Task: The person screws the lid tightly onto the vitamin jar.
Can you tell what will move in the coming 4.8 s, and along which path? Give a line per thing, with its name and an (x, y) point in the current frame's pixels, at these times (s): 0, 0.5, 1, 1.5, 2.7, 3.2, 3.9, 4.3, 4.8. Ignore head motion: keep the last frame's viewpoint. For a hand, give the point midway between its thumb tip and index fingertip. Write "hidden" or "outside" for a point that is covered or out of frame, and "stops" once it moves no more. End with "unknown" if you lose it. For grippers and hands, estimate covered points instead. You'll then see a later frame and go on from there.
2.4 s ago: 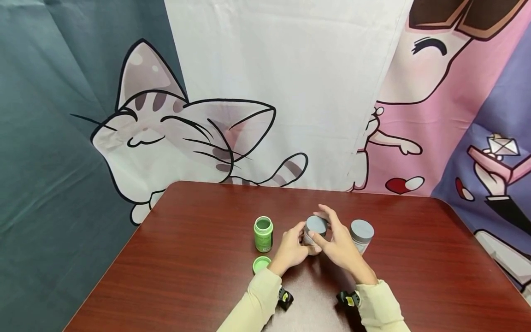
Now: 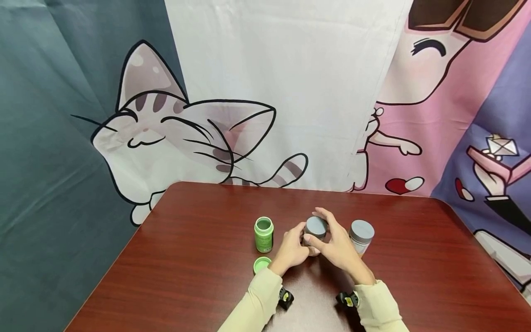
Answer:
left hand: (317, 239) (319, 239) (318, 239) (317, 240) (315, 241) (311, 235) (279, 206) (263, 211) (268, 235)
right hand: (311, 224) (313, 224) (313, 227) (316, 229) (312, 224) (313, 218) (298, 229) (265, 272) (252, 282)

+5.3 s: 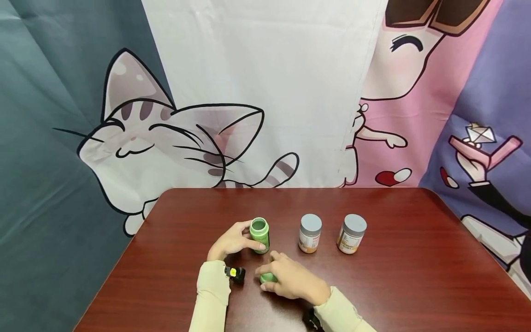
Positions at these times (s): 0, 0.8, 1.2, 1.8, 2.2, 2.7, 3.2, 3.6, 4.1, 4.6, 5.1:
green bottle cap: (268, 278) (260, 235) (259, 226) stops
right hand: (257, 286) (255, 238) (256, 232) (253, 230) (253, 229) (256, 225) stops

